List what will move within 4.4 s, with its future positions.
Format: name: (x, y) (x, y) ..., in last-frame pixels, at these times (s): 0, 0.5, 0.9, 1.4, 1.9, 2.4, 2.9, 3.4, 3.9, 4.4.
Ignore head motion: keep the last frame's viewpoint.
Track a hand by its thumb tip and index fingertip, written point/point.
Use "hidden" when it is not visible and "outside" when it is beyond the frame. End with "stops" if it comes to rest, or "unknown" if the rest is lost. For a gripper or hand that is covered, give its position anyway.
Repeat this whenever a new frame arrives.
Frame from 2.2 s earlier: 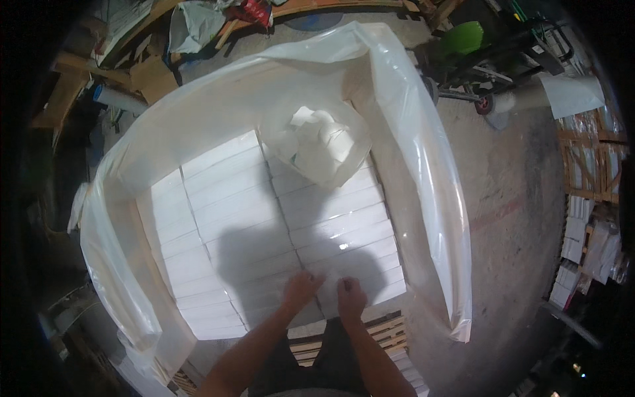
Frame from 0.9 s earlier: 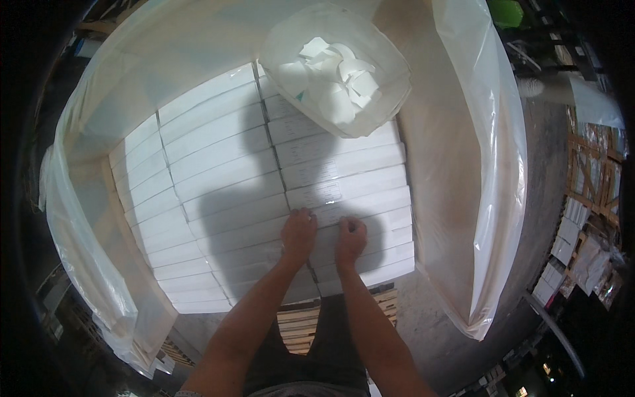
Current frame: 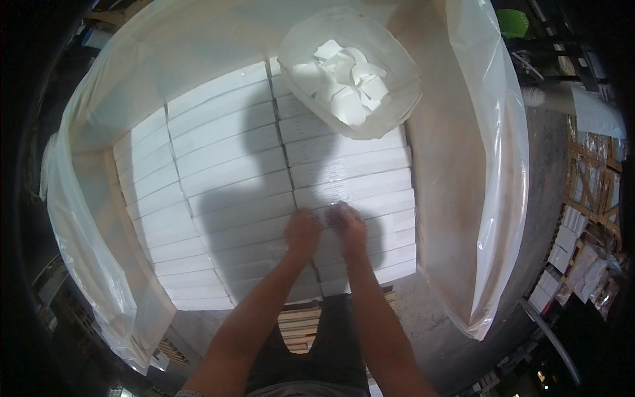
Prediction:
stack of white labels: hidden hidden (291, 303) (281, 362) outside outside outside hidden hidden hidden
white adhesive label: hidden hidden hidden hidden hidden hidden (308, 384) outside outside (278, 384)
left hand: (316, 218)/(308, 218) (277, 239)/(274, 240) (294, 284)/(302, 281) (278, 346)/(293, 344) outside outside outside outside/(287, 394) outside/(284, 393) (283, 383)/(283, 368)
right hand: (344, 209)/(337, 207) (365, 216)/(359, 212) (309, 292)/(311, 281) (293, 351)/(293, 347) (290, 392)/(288, 379) outside/(294, 389) (336, 392)/(331, 382) outside outside (295, 393)/(297, 385)

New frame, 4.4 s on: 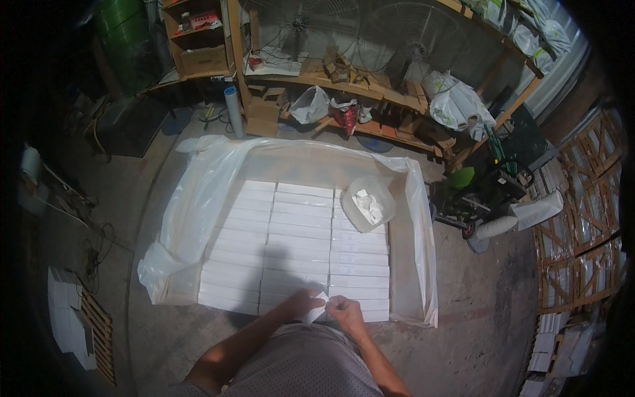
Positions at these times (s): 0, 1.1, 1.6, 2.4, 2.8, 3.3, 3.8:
white adhesive label: (316, 308) (323, 308) (335, 308) (372, 312) (350, 313) (342, 303) (343, 295)
white label backing paper: hidden hidden hidden (354, 216) (368, 207) hidden hidden
left hand: (323, 302)/(321, 301) (328, 304)/(324, 302) (329, 300)/(331, 302) (353, 229)/(351, 230) (368, 213)/(364, 211) (337, 299)/(328, 301) (335, 289)/(329, 290)
right hand: (330, 305)/(330, 306) (335, 300)/(336, 302) (339, 300)/(337, 302) (374, 316)/(371, 317) (356, 317)/(353, 320) (351, 303)/(351, 306) (355, 292)/(354, 295)

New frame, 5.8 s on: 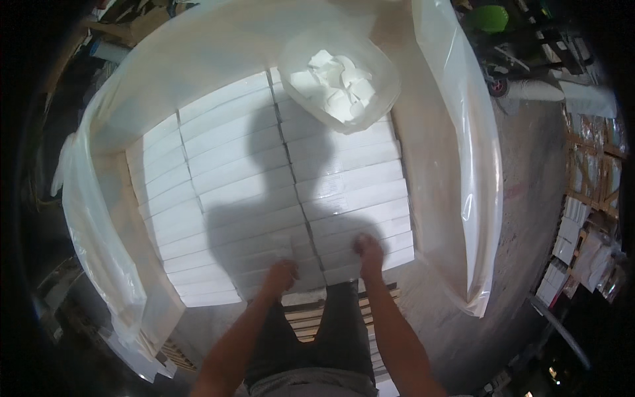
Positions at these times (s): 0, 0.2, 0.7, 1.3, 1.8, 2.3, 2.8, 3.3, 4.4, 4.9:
stack of white labels: hidden (291, 311) (255, 352) (259, 373) hidden hidden hidden hidden hidden hidden
white adhesive label: hidden hidden hidden hidden (295, 392) outside (282, 387) (288, 384) (321, 383) (351, 307)
left hand: (296, 271)/(299, 272) (291, 283)/(303, 290) (243, 327)/(265, 340) (254, 368)/(272, 367) (294, 388)/(299, 374) outside/(278, 388) (288, 381)/(286, 365) (291, 382)/(297, 376) (298, 387)/(307, 377) (312, 318)/(310, 312)
right hand: (354, 243)/(351, 242) (301, 303)/(300, 292) (262, 343)/(266, 343) (279, 362)/(280, 360) (314, 388)/(310, 386) outside/(286, 392) (302, 396)/(300, 390) (304, 384)/(306, 374) (319, 373)/(313, 369) (370, 314)/(368, 316)

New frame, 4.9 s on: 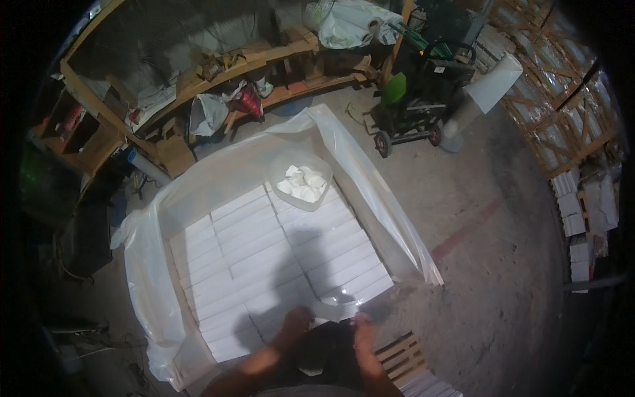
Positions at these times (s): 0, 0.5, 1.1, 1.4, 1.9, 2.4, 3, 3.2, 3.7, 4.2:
translucent plastic tub of paper scraps: (301, 180) (302, 181) (295, 214) stops
white adhesive label: (340, 312) (360, 327) (348, 316) (334, 305) (333, 293) (333, 286) (332, 285) (323, 286) (333, 283) hidden
white label backing paper: (316, 321) (302, 184) hidden hidden hidden hidden hidden hidden hidden hidden
left hand: (311, 318)/(310, 316) (293, 187)/(290, 188) (298, 241)/(294, 239) (327, 302)/(320, 306) (326, 301)/(322, 306) (324, 296)/(323, 298) (324, 292)/(322, 297) (321, 300)/(319, 303) (309, 328)/(309, 327) (302, 325)/(313, 335)
right hand: (357, 315)/(357, 318) (366, 327)/(363, 329) (357, 316)/(356, 317) (343, 306)/(346, 307) (343, 290)/(344, 292) (343, 284)/(346, 287) (341, 280)/(347, 281) (329, 279)/(328, 280) (353, 281)/(351, 280) (307, 341)/(309, 337)

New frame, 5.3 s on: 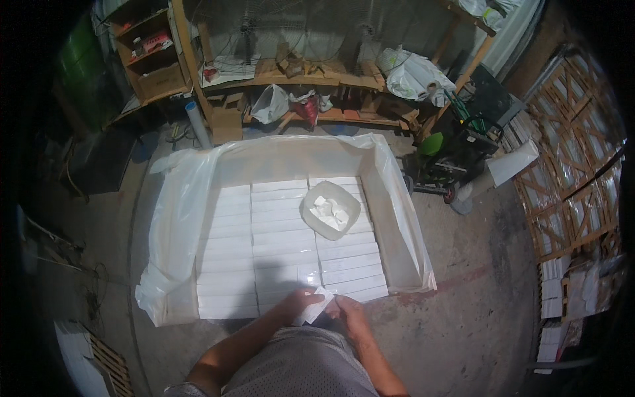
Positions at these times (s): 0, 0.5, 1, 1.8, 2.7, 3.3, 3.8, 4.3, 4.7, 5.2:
white adhesive label: (317, 306) (312, 306) (309, 305) (313, 308) (326, 303) (361, 300) (351, 303) (346, 296) (342, 292) (339, 290)
white label backing paper: hidden hidden hidden hidden hidden (326, 261) (330, 215) hidden hidden hidden
left hand: (323, 298)/(326, 301) (320, 300)/(321, 300) (317, 299)/(317, 299) (321, 300)/(320, 298) (327, 302)/(330, 301) (317, 266)/(318, 265) (328, 224)/(325, 220) (336, 305)/(327, 308) (332, 301)/(328, 303) (327, 296)/(323, 298)
right hand: (339, 299)/(330, 301) (329, 302)/(327, 302) (328, 301)/(325, 302) (328, 301)/(327, 301) (331, 300)/(329, 300) (372, 296)/(370, 297) (359, 310)/(357, 313) (352, 302)/(353, 305) (350, 298)/(349, 302) (349, 293)/(348, 296)

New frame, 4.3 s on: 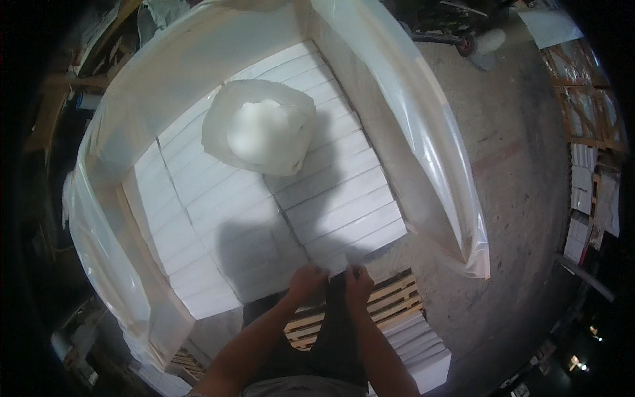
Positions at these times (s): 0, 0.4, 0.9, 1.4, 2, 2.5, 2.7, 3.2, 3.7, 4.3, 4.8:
stack of white labels: hidden hidden hidden hidden hidden hidden hidden (279, 342) (271, 370) hidden hidden
white adhesive label: (337, 265) (331, 255) (328, 248) (325, 245) (321, 245) (326, 244) (326, 244) hidden hidden hidden hidden
left hand: (328, 273)/(318, 275) (323, 265)/(318, 265) (315, 252)/(311, 254) (312, 248)/(308, 250) (313, 250)/(308, 251) (292, 273)/(291, 274) (296, 283)/(299, 285) (276, 310)/(298, 328) (269, 368)/(289, 371) (265, 382)/(271, 364) (257, 379)/(268, 366)
right hand: (350, 267)/(353, 268) (347, 257)/(348, 259) (345, 245)/(346, 248) (342, 244)/(347, 245) (328, 239)/(327, 239) (349, 232)/(346, 231) (342, 252)/(345, 248) (287, 338)/(293, 338) (295, 356)/(295, 355) (286, 363)/(286, 358) (284, 378)/(278, 370)

